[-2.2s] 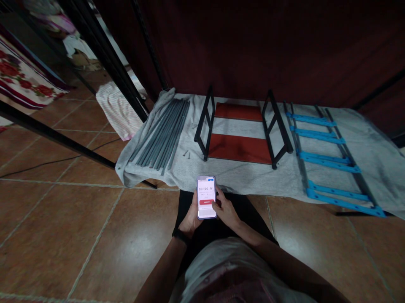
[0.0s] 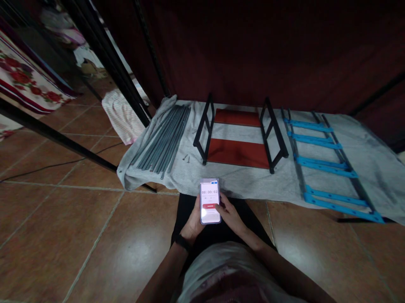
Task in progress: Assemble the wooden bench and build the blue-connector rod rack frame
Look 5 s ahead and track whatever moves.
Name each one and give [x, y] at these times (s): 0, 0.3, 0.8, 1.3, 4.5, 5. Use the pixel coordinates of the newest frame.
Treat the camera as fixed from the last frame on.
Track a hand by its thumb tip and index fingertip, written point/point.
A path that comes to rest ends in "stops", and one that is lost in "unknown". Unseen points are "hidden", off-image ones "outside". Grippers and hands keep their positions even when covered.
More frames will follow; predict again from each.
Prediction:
smartphone: [210, 201] [230, 198] [278, 195] [322, 191] hidden [372, 158]
left hand: [202, 195]/[215, 195] [216, 192]/[228, 192] [245, 185]/[257, 188] [257, 179]/[267, 184] [241, 172]/[238, 180] [189, 165]/[186, 166]
right hand: [216, 206]/[216, 191] [232, 206]/[234, 192] [270, 200]/[257, 192] [307, 195]/[292, 188] unknown

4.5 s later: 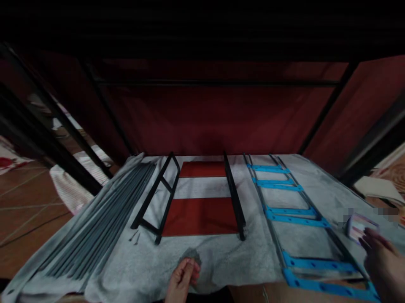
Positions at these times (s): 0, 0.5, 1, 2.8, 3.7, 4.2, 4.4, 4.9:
red-brown wooden plank: [200, 216] [200, 216] [197, 219] [198, 219] [200, 221] [195, 221] [194, 226] [191, 223]
left hand: [197, 261]/[198, 270] [126, 263]/[126, 260] [159, 235]/[160, 228] [157, 238]/[159, 239] [157, 239]/[159, 243] [157, 240]/[160, 241] [154, 246]/[160, 238] [159, 240]/[159, 245]

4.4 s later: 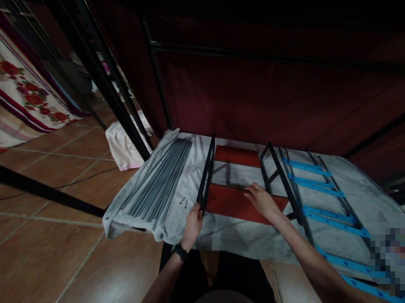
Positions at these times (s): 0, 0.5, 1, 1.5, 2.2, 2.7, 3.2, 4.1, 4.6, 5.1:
right hand: [246, 193]/[243, 191] [244, 192]/[242, 190] [255, 199]/[243, 186] [254, 200]/[248, 192] [258, 210]/[254, 205] [260, 211]/[255, 204] [261, 212]/[260, 209] [264, 213]/[263, 208] stops

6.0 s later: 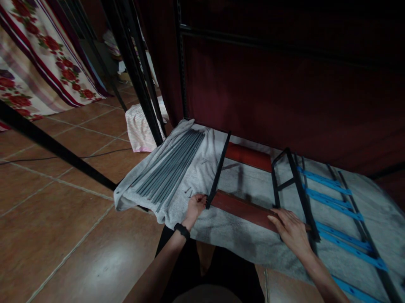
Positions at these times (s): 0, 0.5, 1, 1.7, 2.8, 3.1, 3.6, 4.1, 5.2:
black-framed wooden bench: [252, 186] [252, 186] [252, 186] [252, 188] [252, 187] [252, 187] [246, 188] [242, 189] [249, 186]
small dark screw: [187, 191] [187, 191] [187, 191] [181, 190] [204, 190] [205, 190] [205, 191] [204, 189] hidden
left hand: [207, 198]/[206, 201] [207, 199]/[207, 201] [206, 203]/[208, 204] [185, 195]/[188, 194] [204, 192]/[203, 193] [202, 192]/[204, 194] [201, 191]/[206, 193] [200, 192]/[205, 193] [216, 196]/[215, 186]

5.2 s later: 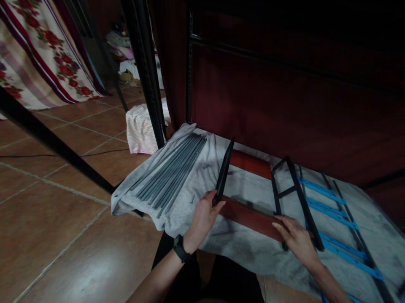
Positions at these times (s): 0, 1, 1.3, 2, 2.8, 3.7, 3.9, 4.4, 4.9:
left hand: [223, 202]/[220, 192] [221, 201]/[221, 191] [219, 203]/[220, 188] [218, 203]/[220, 188] [214, 196]/[217, 192] [218, 195]/[216, 187] stops

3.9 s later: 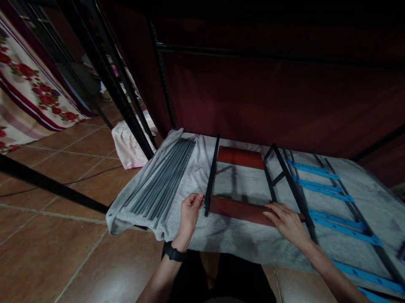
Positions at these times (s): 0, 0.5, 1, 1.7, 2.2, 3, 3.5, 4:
left hand: [204, 194]/[203, 198] [206, 195]/[206, 196] [205, 193]/[204, 196] [206, 195]/[205, 199] [205, 210]/[206, 211] stops

